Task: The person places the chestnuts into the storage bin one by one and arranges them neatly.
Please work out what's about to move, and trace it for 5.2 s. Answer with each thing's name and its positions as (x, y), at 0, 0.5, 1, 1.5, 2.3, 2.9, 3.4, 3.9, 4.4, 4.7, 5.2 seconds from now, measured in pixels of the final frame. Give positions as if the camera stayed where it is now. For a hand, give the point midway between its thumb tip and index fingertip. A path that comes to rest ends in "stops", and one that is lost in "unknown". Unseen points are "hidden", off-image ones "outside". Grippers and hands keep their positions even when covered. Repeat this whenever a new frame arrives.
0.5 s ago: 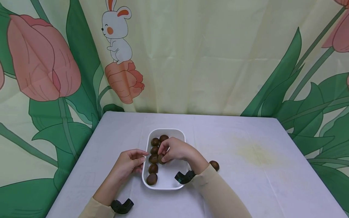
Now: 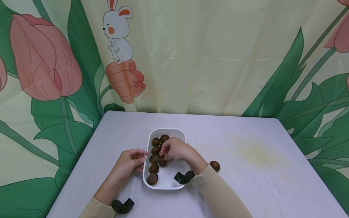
brown chestnut: (162, 162) (168, 182) (168, 182) (168, 183) (166, 169) (166, 163) (165, 161) stops
right hand: (165, 160) (166, 159) (168, 180) (168, 185) (168, 173) (167, 166) (166, 162) (166, 159) (169, 156) (171, 156) (184, 153)

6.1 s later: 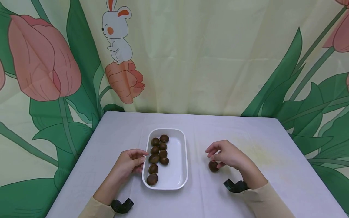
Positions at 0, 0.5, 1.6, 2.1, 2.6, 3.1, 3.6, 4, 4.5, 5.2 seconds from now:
brown chestnut: (214, 166) (214, 166) (208, 165) (199, 163) (186, 160) (174, 160) (165, 161) (165, 162) (164, 168) (163, 172)
right hand: (211, 157) (217, 161) (209, 166) (201, 163) (188, 159) (175, 160) (166, 161) (166, 163) (166, 168) (165, 172)

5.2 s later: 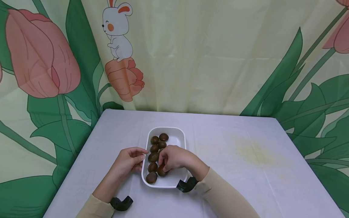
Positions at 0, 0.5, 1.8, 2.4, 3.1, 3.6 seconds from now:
left hand: (148, 156) (148, 156) (148, 156) (147, 155) (141, 148) (138, 139)
right hand: (164, 170) (167, 164) (168, 160) (171, 155) (186, 144) (207, 136)

